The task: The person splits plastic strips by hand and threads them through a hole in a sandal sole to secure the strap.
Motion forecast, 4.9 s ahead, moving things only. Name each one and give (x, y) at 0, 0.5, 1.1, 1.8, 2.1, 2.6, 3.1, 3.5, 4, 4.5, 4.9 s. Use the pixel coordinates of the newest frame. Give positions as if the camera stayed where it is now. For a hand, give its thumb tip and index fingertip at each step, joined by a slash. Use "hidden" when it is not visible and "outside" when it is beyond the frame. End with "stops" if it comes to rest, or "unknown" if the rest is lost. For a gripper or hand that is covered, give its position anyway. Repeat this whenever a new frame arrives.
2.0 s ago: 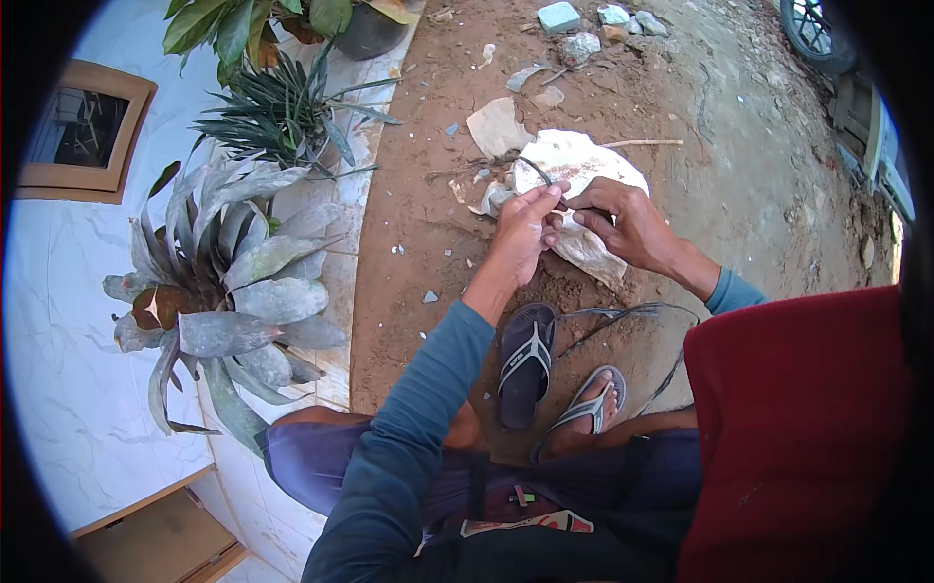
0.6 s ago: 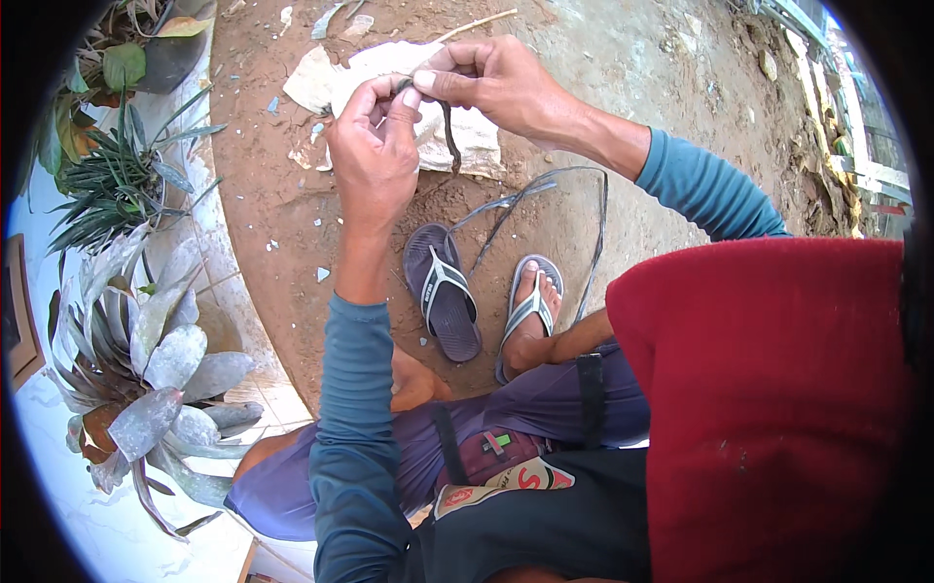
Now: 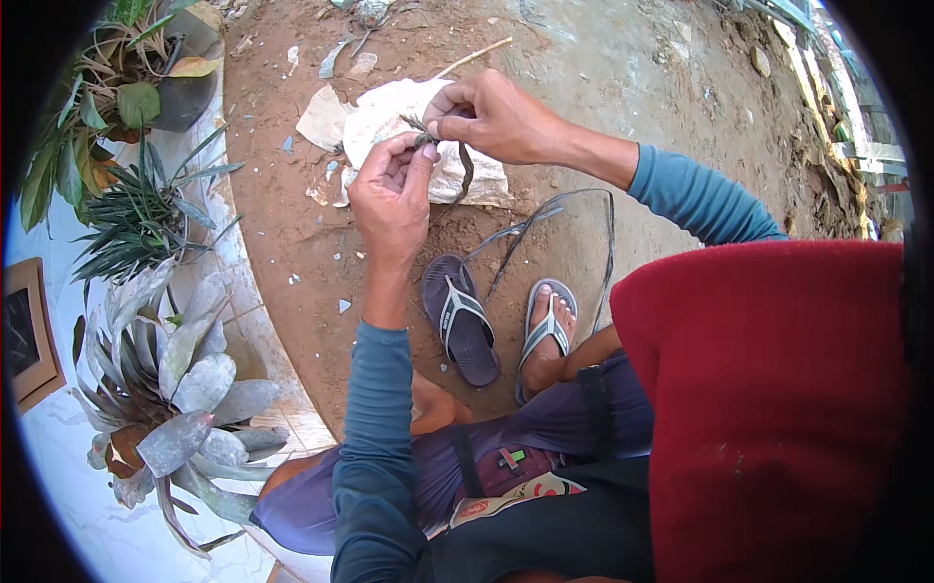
short dark plastic strip: (454, 146) (451, 145) (450, 153) (425, 132) (430, 149) (425, 148) (377, 137) (369, 99) (430, 91) (368, 81) (373, 81)
left hand: (432, 148)/(425, 134) (426, 153)/(425, 143) (438, 158)/(412, 146) (426, 140)/(392, 138) (410, 151)/(395, 142) (404, 141)/(402, 144) (259, 164)/(262, 169) (359, 126)/(356, 118) (336, 189)/(336, 186) (385, 93)/(388, 94) (398, 112)/(399, 118)
right hand: (432, 126)/(431, 125) (441, 126)/(434, 123) (440, 149)/(443, 148) (437, 135)/(437, 128) (434, 163)/(436, 161) (430, 145)/(436, 160) (470, 118)/(480, 137) (389, 78)/(392, 78) (463, 89)/(457, 96) (415, 99)/(406, 100) (403, 116)/(401, 118)

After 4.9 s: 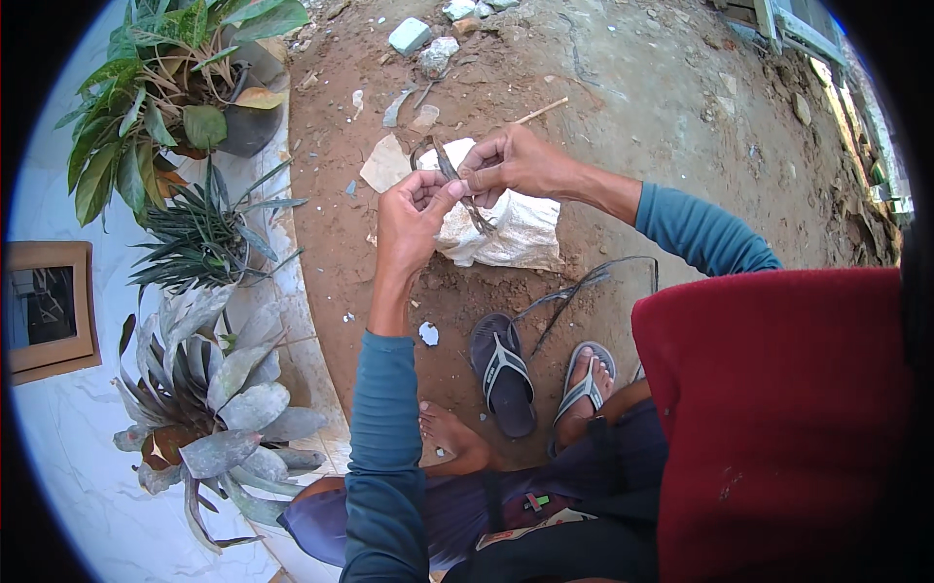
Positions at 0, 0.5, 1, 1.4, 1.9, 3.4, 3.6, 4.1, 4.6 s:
short dark plastic strip: (435, 149) (431, 172) (431, 158) (436, 141) (532, 184) (512, 232) (514, 238) (513, 214) (511, 218)
left hand: (458, 182)/(459, 186) (452, 201)/(456, 208) (427, 192)/(434, 205) (302, 242)/(297, 251) (448, 345)/(444, 350) (520, 277)/(528, 286) (518, 281)/(524, 291) (506, 266)/(504, 266) (502, 274)/(502, 264)
right hand: (463, 187)/(461, 187) (469, 206)/(476, 214) (492, 141)/(511, 148) (589, 85)/(595, 86) (617, 245)/(615, 243) (510, 263)/(515, 267) (525, 255)/(524, 258) (503, 254)/(506, 257) (502, 252)/(501, 252)

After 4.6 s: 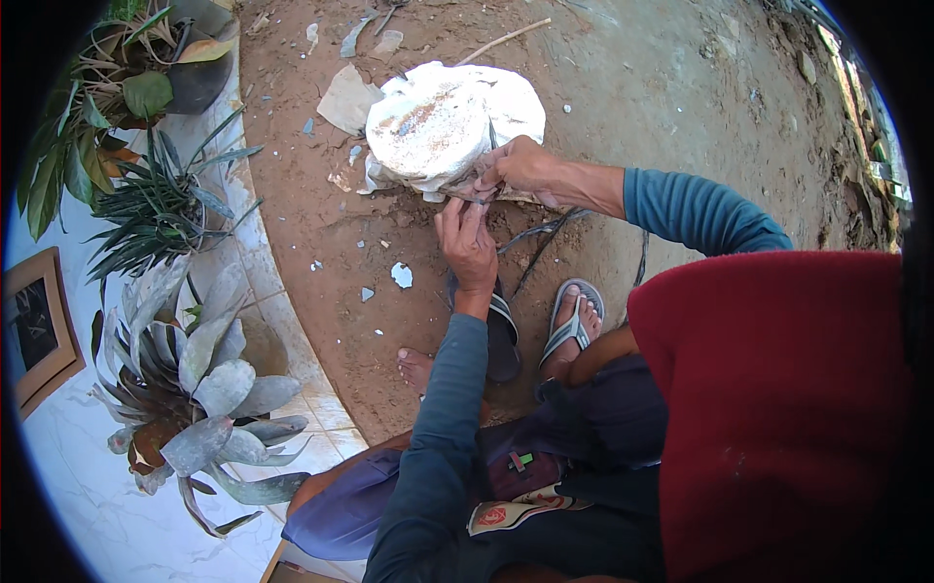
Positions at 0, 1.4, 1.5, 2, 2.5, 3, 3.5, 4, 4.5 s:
short dark plastic strip: (489, 146) (485, 93) (486, 94) (482, 93) (516, 131) (488, 96) (483, 112) (491, 104) (496, 101)
left hand: (480, 207)/(479, 197) (463, 177)/(474, 188) (464, 178)/(476, 190) (459, 181)/(470, 186) (493, 163)/(497, 161) (471, 176)/(474, 182) (468, 127)/(451, 112) (487, 122)/(474, 119) (488, 119)/(480, 115)
right hand: (479, 183)/(478, 183) (487, 105)/(490, 110) (486, 105)/(491, 108) (476, 101)/(486, 99) (523, 132)/(527, 137) (488, 97)/(491, 95) (484, 92)/(491, 96) (460, 187)/(473, 185) (462, 213)/(456, 194)

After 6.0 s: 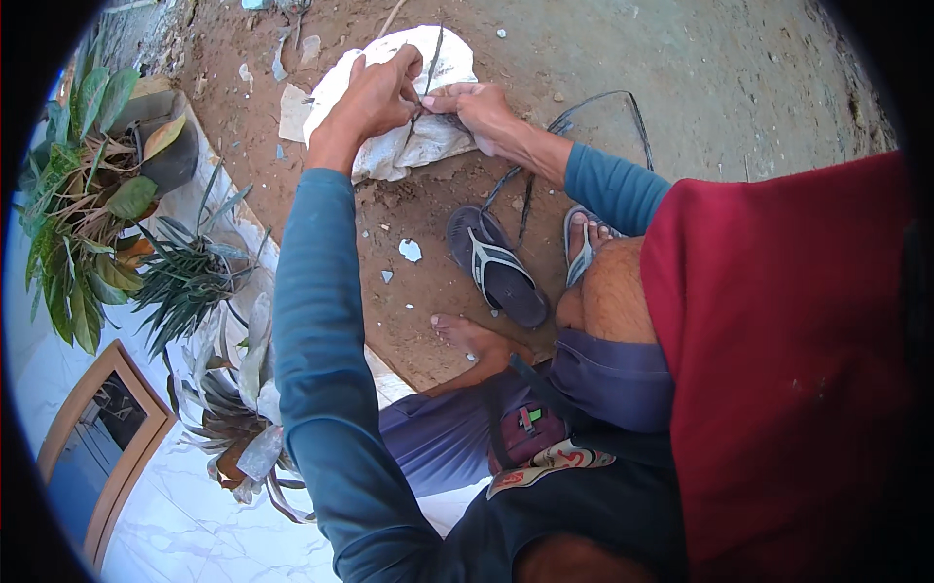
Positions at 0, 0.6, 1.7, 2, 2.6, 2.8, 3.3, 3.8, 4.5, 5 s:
long black plastic strip: (569, 115) (569, 115) (569, 115) (569, 115) (578, 118) (601, 112) (601, 120) (474, 152) (446, 185) (480, 94)
left hand: (408, 105)/(412, 75) (418, 105)/(419, 90) (411, 102)/(412, 89) (391, 187)/(382, 181) (457, 261)/(450, 270) (445, 252)/(438, 258) (444, 149)/(451, 164) (382, 98)/(354, 113) (401, 142)/(370, 160) (462, 222)/(442, 216)
right hand: (426, 103)/(428, 103) (425, 110)/(418, 114) (441, 147)/(439, 136) (515, 187)/(497, 171) (525, 154)/(530, 148) (536, 130)/(540, 124) (521, 119)/(524, 112) (576, 51)/(578, 59) (623, 5)/(587, 2) outside

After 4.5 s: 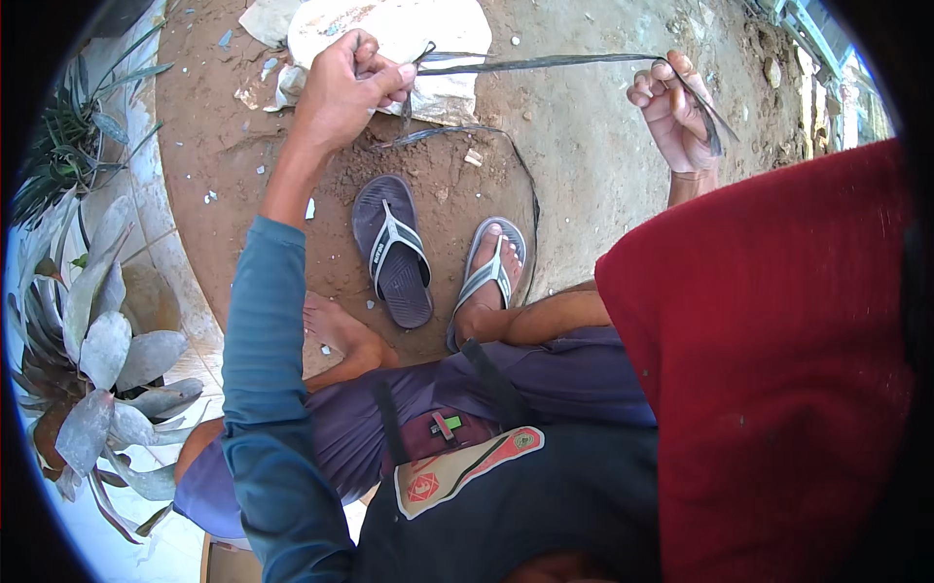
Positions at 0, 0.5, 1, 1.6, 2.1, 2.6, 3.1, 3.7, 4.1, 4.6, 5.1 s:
long black plastic strip: (430, 131) (478, 74) (589, 62) (595, 95) (583, 115) (597, 130) (445, 92) (439, 83) (467, 81) (445, 135) (464, 34)
dark flip-flop with white strap: (391, 249) (396, 249) (426, 202) (452, 175) (451, 164) stops
left hand: (412, 65)/(367, 65) (377, 191)/(361, 177) (410, 162)/(393, 136) (426, 129)/(399, 108) (421, 123)/(398, 106) (399, 63)/(356, 78) (108, 96)/(105, 121) (71, 157)/(74, 162) (71, 181)/(68, 181) (493, 29)/(457, 34) (131, 71)/(115, 100)
right hand: (683, 83)/(666, 65) (756, 69)/(706, 55) (522, 130)/(518, 137) (534, 130)/(534, 137) (502, 140)/(495, 144) (499, 136)/(489, 146) (555, 125)/(552, 137) (613, 122)/(615, 133) (692, 133)/(691, 135) (524, 35)/(528, 19) (683, 94)/(663, 84)

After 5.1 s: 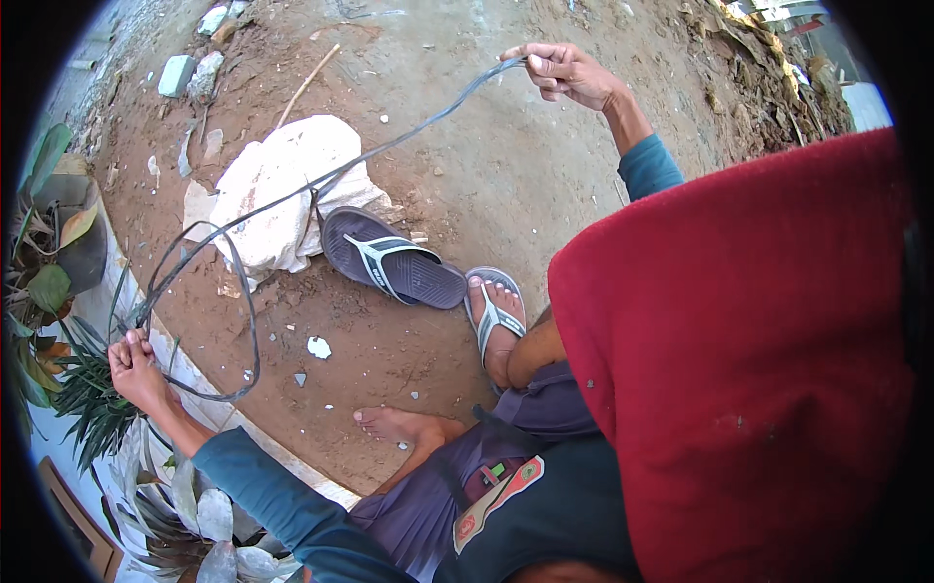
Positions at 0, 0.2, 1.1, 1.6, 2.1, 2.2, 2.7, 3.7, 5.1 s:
long black plastic strip: (314, 182) (321, 178) (408, 216) (404, 232) (327, 214) (314, 220) (314, 198) (373, 246) (365, 247)
left hand: (131, 328)/(134, 352) (156, 315)/(155, 337) (346, 210)/(310, 251) (356, 223)/(326, 243) (273, 221)/(251, 266) (239, 231)/(225, 280) (155, 289)/(156, 321) (333, 232)/(318, 259) (349, 250)/(332, 269)
right hand: (529, 58)/(510, 63) (553, 39)/(529, 29) (355, 206)/(334, 133) (361, 205)/(355, 204) (381, 192)/(383, 235) (393, 192)/(397, 223) (543, 123)/(551, 144) (395, 245)/(396, 248) (382, 248)/(389, 254)

